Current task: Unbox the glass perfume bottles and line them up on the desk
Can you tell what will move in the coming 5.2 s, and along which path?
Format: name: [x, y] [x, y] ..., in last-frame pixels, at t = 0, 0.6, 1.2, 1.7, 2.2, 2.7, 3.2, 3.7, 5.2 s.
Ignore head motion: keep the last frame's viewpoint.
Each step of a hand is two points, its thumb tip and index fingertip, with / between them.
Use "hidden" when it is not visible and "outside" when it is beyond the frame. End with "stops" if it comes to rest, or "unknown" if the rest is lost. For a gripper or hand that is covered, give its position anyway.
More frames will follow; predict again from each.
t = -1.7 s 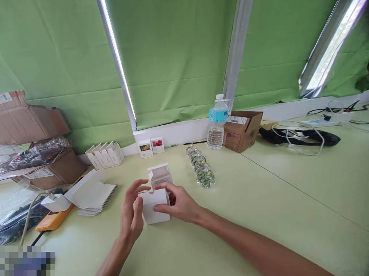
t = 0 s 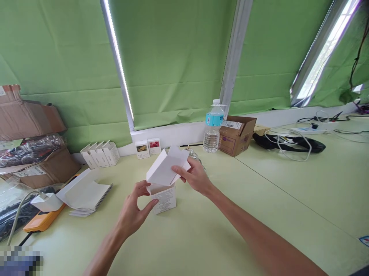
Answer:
white cardboard insert: [167, 167] [166, 170] [165, 171] [163, 174] [162, 174] [162, 174] [161, 179] [159, 181] [161, 186]
right hand: [174, 167]/[172, 165] [171, 171]/[169, 164] [171, 170]/[169, 159] [172, 172]/[169, 161] [171, 173]/[167, 162] [170, 174]/[166, 167] [171, 180]/[169, 160] [176, 177]/[168, 166] [172, 193]/[172, 196]

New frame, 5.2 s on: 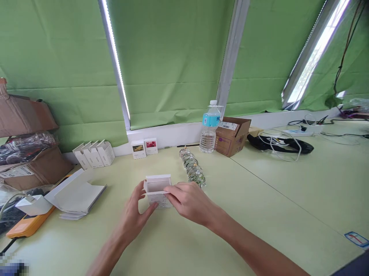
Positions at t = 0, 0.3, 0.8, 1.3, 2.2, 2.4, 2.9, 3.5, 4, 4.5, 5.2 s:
white perfume box with green picture: [159, 196] [158, 192] [150, 183] [146, 181] stops
round glass perfume bottle: [197, 180] [197, 180] [197, 180] [199, 181] [181, 202] [177, 204] [177, 204] [180, 211] stops
small silver collar ring: hidden hidden hidden hidden hidden hidden [200, 196] [181, 197] [179, 201] hidden hidden
left hand: [155, 201]/[149, 184] [155, 202]/[155, 194] [149, 196]/[144, 187] [144, 190]/[133, 177] [167, 214]/[165, 196] [168, 214]/[168, 196] [168, 212]/[169, 201] [171, 219]/[173, 207] stops
right hand: [169, 194]/[169, 197] [170, 190]/[166, 179] [206, 176]/[204, 171] [201, 186]/[200, 178] [185, 207]/[181, 200] [189, 193]/[182, 186] [199, 202]/[197, 202] [185, 200]/[179, 197] [182, 204]/[174, 200] [181, 205]/[172, 202] [180, 204]/[173, 206]

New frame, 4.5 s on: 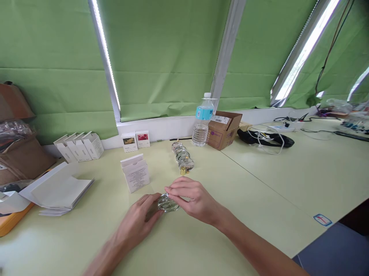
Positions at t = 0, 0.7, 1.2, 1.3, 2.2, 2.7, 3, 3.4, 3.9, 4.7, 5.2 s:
silver perfume cap: hidden hidden hidden hidden [195, 179] [191, 179] [175, 185] [173, 184] [169, 190] [169, 193] [169, 196]
left hand: [161, 210]/[164, 197] [160, 211]/[164, 196] [160, 210]/[164, 197] [160, 210]/[164, 196] [160, 211]/[163, 197] [161, 210]/[164, 197] [161, 210]/[164, 198] [160, 210]/[164, 197] [160, 211]/[165, 198] [161, 213]/[164, 199] [132, 178]/[126, 164]
right hand: [171, 196]/[163, 194] [171, 195]/[163, 198] [170, 195]/[163, 198] [171, 196]/[163, 198] [187, 180]/[184, 180] [189, 182]/[185, 183] [175, 187]/[174, 178] [171, 189]/[165, 176] [170, 195]/[167, 193] [169, 203]/[167, 184] [169, 210]/[174, 207]

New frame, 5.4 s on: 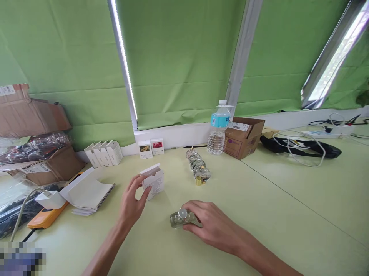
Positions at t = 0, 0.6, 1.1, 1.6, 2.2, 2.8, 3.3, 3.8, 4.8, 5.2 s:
white perfume box with green picture: [153, 182] [170, 197] [172, 197] [171, 199] [172, 201] [173, 201] [176, 208] stops
round glass perfume bottle: [182, 220] [181, 210] [179, 209] [177, 210] hidden hidden hidden hidden hidden hidden
silver perfume cap: [183, 215] [204, 214] [190, 219] [183, 218] [178, 209] [173, 201] hidden hidden hidden hidden
left hand: [149, 187]/[149, 178] [156, 212]/[169, 210] [164, 214]/[171, 199] [164, 217]/[173, 202] [164, 218]/[174, 206] [160, 214]/[166, 201] [167, 213]/[171, 205] [164, 211]/[170, 204] [162, 210]/[168, 201] [164, 211]/[171, 205]
right hand: [185, 226]/[183, 217] [193, 214]/[186, 200] [192, 212]/[183, 204] [187, 218]/[176, 206] [183, 220]/[174, 212] [192, 217]/[179, 203] [195, 210]/[183, 201] [192, 207]/[183, 199] [193, 204]/[184, 195] [195, 202]/[184, 195]

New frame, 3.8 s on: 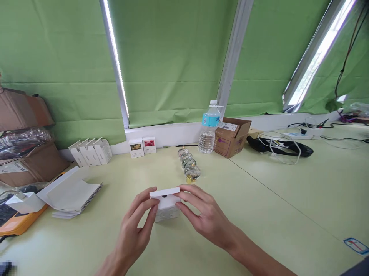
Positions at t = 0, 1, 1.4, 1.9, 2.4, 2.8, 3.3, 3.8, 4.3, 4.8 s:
white perfume box with green picture: [165, 205] [166, 206] [167, 206] [166, 204] [169, 217] [167, 204] [161, 195] [152, 153] [149, 147] [149, 147]
left hand: [153, 209]/[159, 202] [151, 208]/[157, 199] [153, 209]/[160, 203] [155, 213]/[161, 204] [155, 221]/[162, 199] [159, 212]/[159, 194] [139, 191]/[146, 191] [141, 190]/[145, 195] [145, 188]/[146, 198] [133, 184]/[137, 199]
right hand: [182, 204]/[172, 197] [183, 201]/[173, 193] [184, 199]/[174, 192] [182, 201]/[173, 195] [167, 251]/[164, 192] [173, 213]/[170, 191] [166, 200]/[163, 179] [156, 157]/[155, 145] [149, 153]/[152, 140] [130, 166]/[135, 168]

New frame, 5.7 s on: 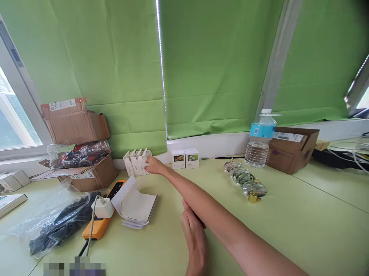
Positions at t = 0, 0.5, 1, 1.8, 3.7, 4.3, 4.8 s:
white perfume box with yellow picture: [147, 160] [177, 180] [216, 202] [221, 202] stops
white cardboard insert: [135, 203] [135, 203] [135, 203] [135, 203] [181, 188] [249, 216] [245, 206]
left hand: [186, 200]/[197, 220] [194, 200]/[200, 210] [219, 212]/[205, 200] [175, 195]/[169, 189] [164, 201]/[150, 191] [270, 265]/[248, 219] [247, 245]/[229, 206]
right hand: [143, 167]/[144, 162] [191, 188]/[184, 188] [240, 219]/[224, 202] [227, 240]/[229, 248] [250, 254]/[226, 221] [268, 225]/[241, 216] [252, 205]/[242, 201]

